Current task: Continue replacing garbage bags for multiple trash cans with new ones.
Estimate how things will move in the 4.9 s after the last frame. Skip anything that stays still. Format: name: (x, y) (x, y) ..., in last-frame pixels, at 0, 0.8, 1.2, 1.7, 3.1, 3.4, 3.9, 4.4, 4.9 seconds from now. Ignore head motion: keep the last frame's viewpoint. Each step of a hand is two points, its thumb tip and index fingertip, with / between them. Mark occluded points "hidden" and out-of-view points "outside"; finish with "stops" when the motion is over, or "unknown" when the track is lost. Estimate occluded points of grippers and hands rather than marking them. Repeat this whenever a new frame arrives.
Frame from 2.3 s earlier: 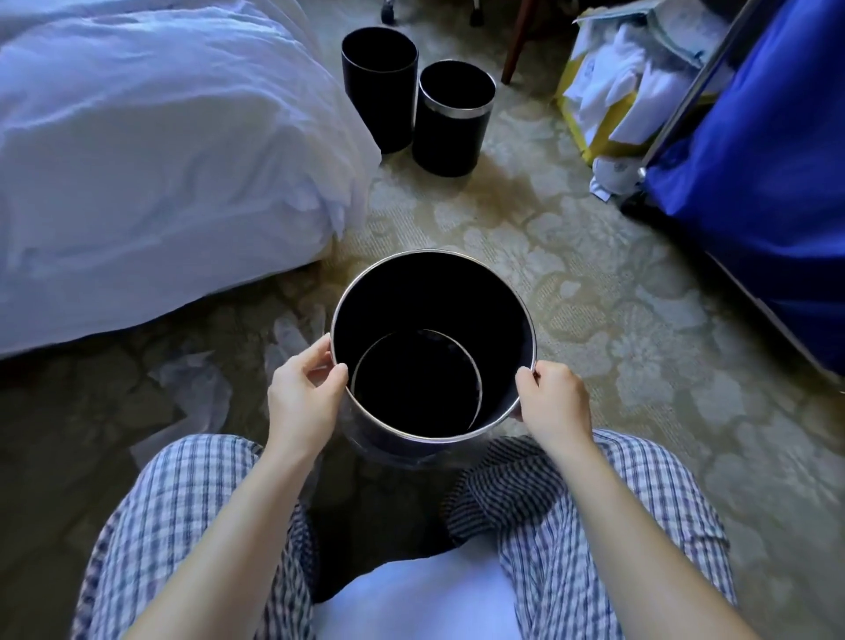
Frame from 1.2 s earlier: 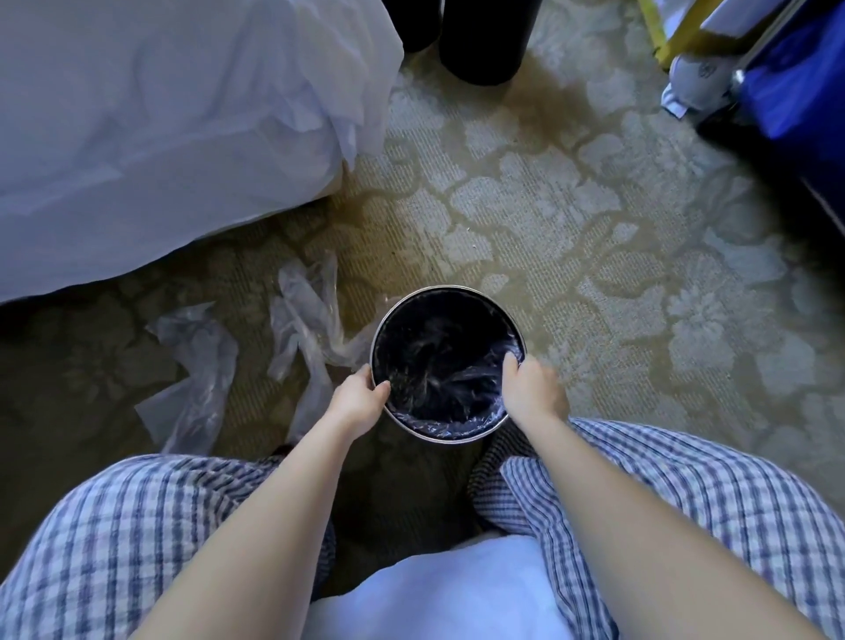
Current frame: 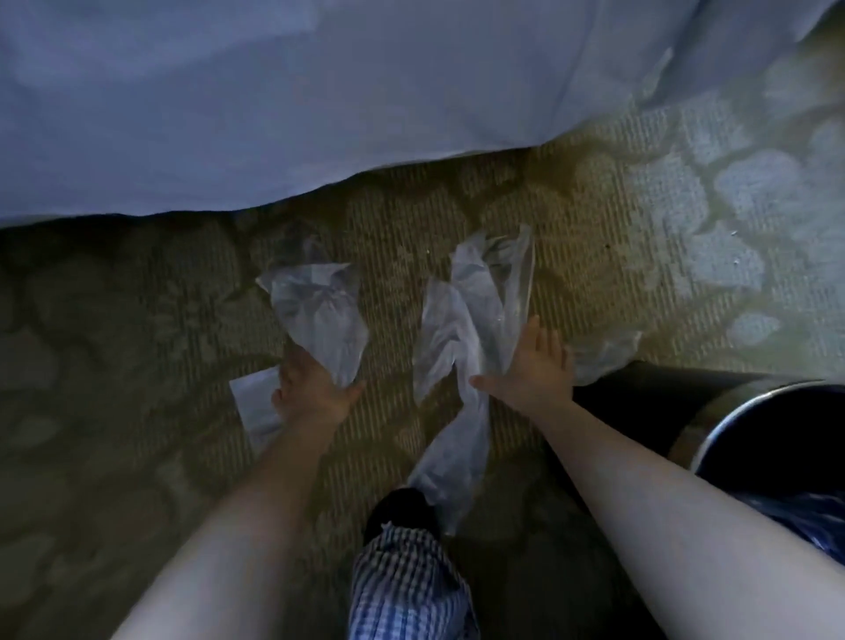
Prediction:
bunch of clear plastic bags: (306, 337) (364, 313) hidden hidden hidden hidden hidden hidden hidden
clear plastic garbage bag: (473, 350) (502, 324) outside hidden hidden hidden hidden hidden hidden
left hand: (365, 381)/(299, 344) (399, 353)/(420, 365) unknown
right hand: (469, 374)/(541, 315) (511, 345)/(507, 350) unknown

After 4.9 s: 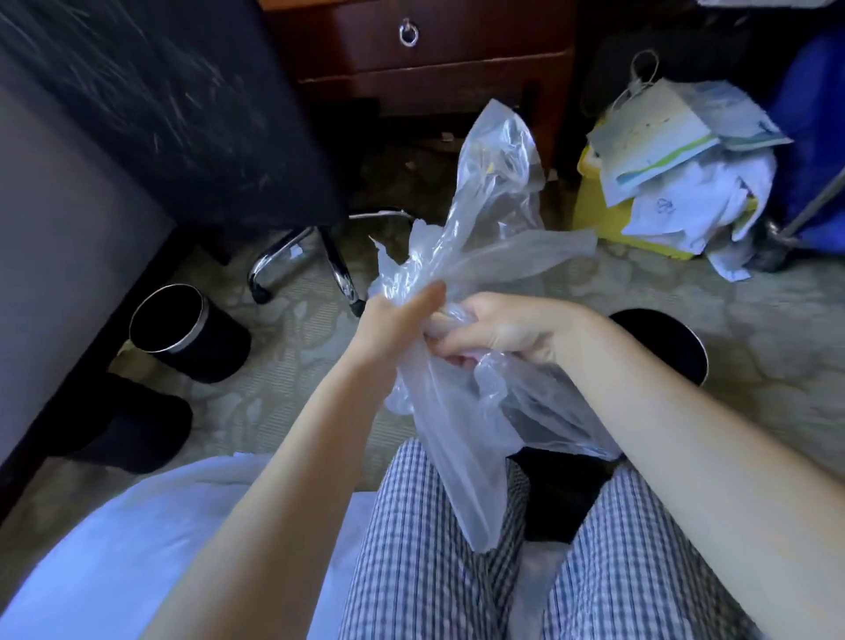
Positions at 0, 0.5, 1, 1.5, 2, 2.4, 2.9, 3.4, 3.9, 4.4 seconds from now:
bunch of clear plastic bags: (442, 317) (368, 355) (33, 450) outside (127, 616) stops
clear plastic garbage bag: (528, 393) (528, 550) (160, 606) outside (143, 634) (246, 476) (417, 380) (449, 450) (510, 489) (503, 504)
left hand: (451, 292)/(446, 302) (367, 434)/(339, 455) outside outside outside (355, 566)/(372, 467) (479, 416)/(503, 421) (491, 453)/(506, 487) (547, 473)/(520, 495) (467, 430)/(486, 458)
right hand: (433, 359)/(438, 364) (449, 505)/(432, 506) (148, 550)/(133, 587) outside (178, 608)/(166, 628) (337, 415)/(320, 407) (520, 448)/(524, 416) (501, 493)/(506, 525) (532, 460)/(522, 485) (505, 488)/(525, 520)

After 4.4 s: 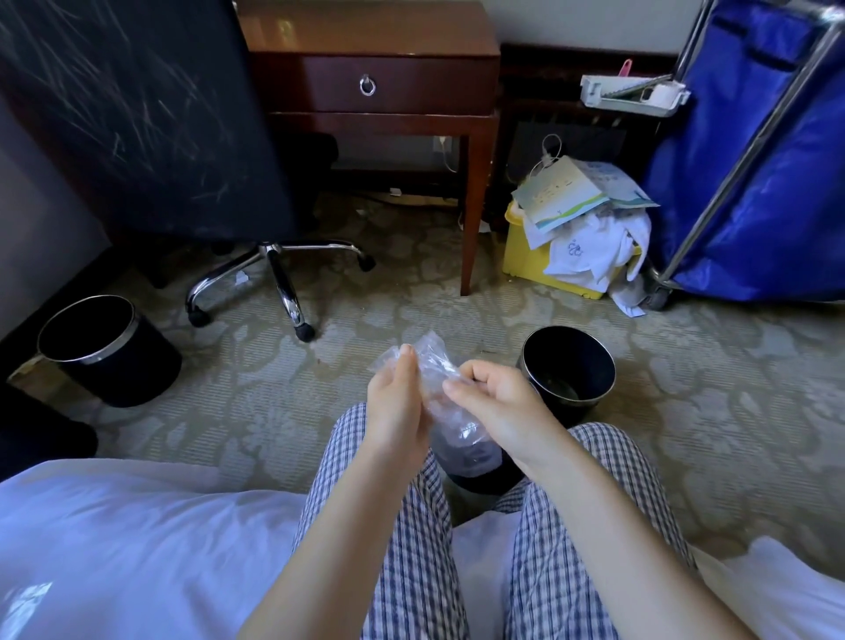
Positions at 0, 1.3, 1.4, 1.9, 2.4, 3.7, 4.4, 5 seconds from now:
clear plastic garbage bag: (442, 402) (477, 397) (478, 398) (463, 404) (454, 410) (466, 388) (482, 420) (483, 413)
left hand: (412, 347)/(428, 368) (357, 379)/(360, 390) (351, 375)/(362, 388) (408, 386)/(379, 361) (396, 372)/(406, 398) (464, 321)/(462, 355) (499, 363)/(460, 383) (458, 314)/(462, 359)
right hand: (444, 384)/(461, 406) (571, 356)/(555, 360) (578, 356)/(564, 357) (505, 376)/(495, 343) (461, 403)/(446, 393) (527, 378)/(519, 377) (483, 321)/(477, 341) (479, 339)/(481, 357)

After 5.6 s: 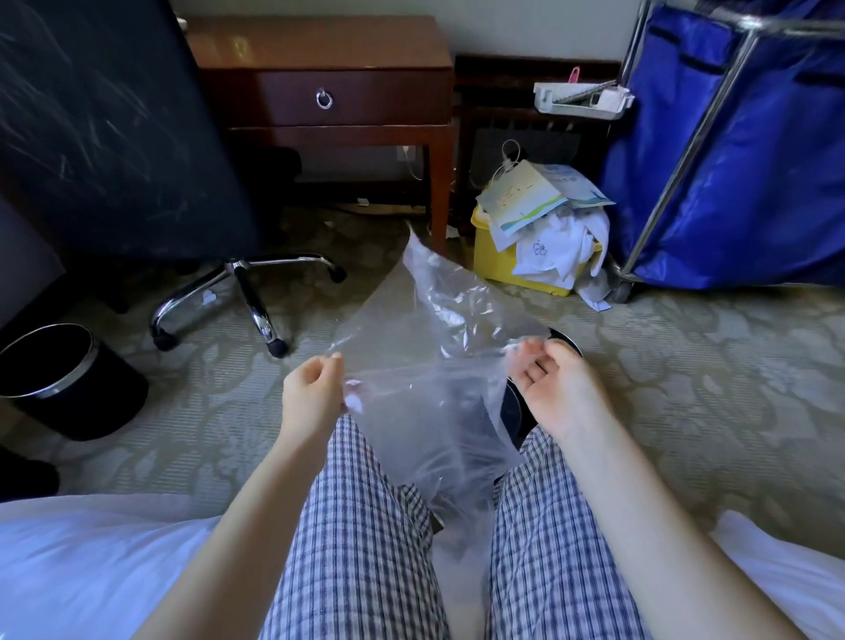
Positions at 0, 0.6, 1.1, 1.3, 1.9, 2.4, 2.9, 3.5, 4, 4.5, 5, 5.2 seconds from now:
clear plastic garbage bag: (438, 383) (465, 412) (453, 371) (452, 369) (445, 403) (462, 417) (488, 370) (484, 361) (498, 384) (516, 388) (484, 408) (471, 423)
left hand: (337, 357)/(345, 377) (354, 338)/(361, 356) (296, 346)/(315, 357) (357, 331)/(363, 355) (264, 337)/(283, 353) (353, 312)/(356, 338) (421, 308)/(379, 321) (448, 346)/(365, 308) (409, 400)/(411, 412) (447, 330)/(446, 354) (440, 370)/(434, 383) (433, 373)/(430, 382)
right hand: (538, 340)/(533, 338) (515, 382)/(535, 394) (594, 364)/(597, 348) (500, 344)/(519, 274) (547, 339)/(531, 349) (439, 370)/(434, 302) (514, 260)/(509, 294) (496, 261)/(493, 265) (553, 262)/(549, 264) (553, 349)/(569, 356) (507, 376)/(518, 379) (495, 397)/(497, 411)

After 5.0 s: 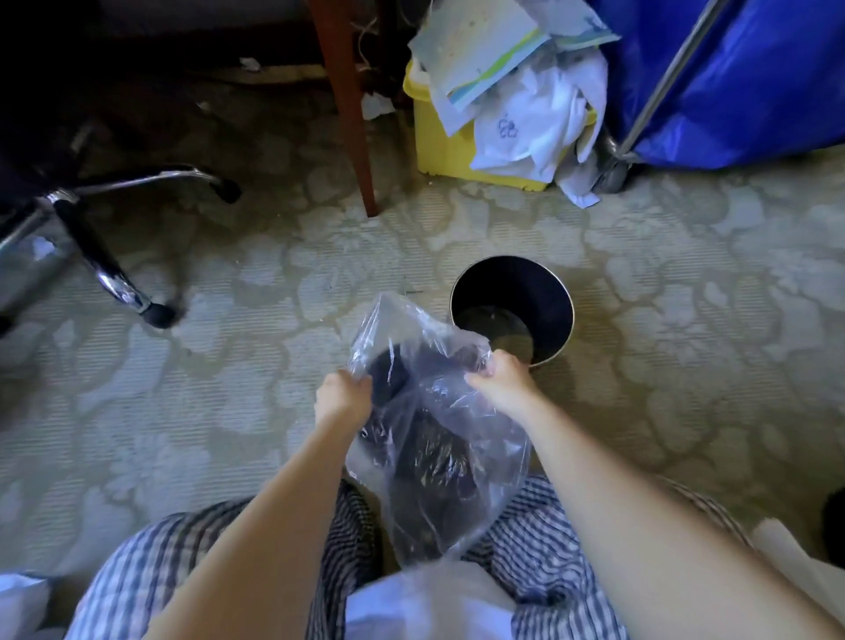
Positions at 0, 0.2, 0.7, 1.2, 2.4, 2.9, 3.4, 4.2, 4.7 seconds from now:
clear plastic garbage bag: (433, 429) (419, 437) (404, 452) (426, 416) (418, 406) (424, 402) (423, 398) (420, 409) (418, 410)
left hand: (362, 378)/(356, 393) (354, 375)/(353, 386) (375, 385)/(362, 387) (336, 349)/(333, 359) (332, 382)/(345, 394) (364, 373)/(349, 336) (361, 329)/(361, 342) (338, 375)/(325, 374) (360, 423)/(321, 425)
right hand: (465, 373)/(481, 375) (451, 389)/(455, 401) (411, 413)/(409, 426) (520, 356)/(511, 366) (474, 380)/(462, 387) (482, 360)/(492, 337) (463, 329)/(452, 337) (478, 353)/(482, 360) (499, 395)/(495, 395)

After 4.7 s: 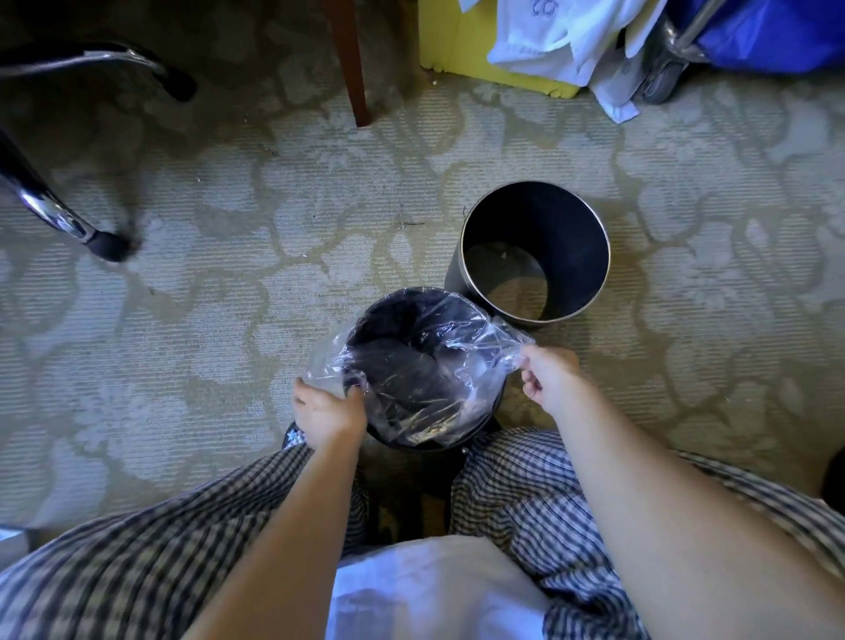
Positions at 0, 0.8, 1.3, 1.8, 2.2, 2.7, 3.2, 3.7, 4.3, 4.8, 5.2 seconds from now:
clear plastic garbage bag: (422, 372) (422, 372) (418, 376) (423, 372) (423, 371) (421, 371) (430, 369) (443, 369) (441, 365) (437, 368) (423, 367)
left hand: (354, 387)/(307, 386) (323, 418)/(332, 409) (358, 442)/(360, 439) (356, 438)/(358, 430) (341, 427)/(344, 425) (322, 399)/(330, 412) (336, 355)/(341, 356) (334, 359)/(348, 357) (335, 358)/(354, 354) (333, 355)/(339, 355) (345, 342)/(327, 325)
right hand: (519, 357)/(515, 357) (521, 378)/(522, 384) (442, 461)/(440, 462) (482, 450)/(482, 448) (524, 367)/(525, 369) (521, 354)/(531, 358) (386, 371)/(389, 375) (380, 385)/(381, 396) (415, 347)/(424, 320) (417, 346)/(413, 344) (512, 321)/(507, 320)

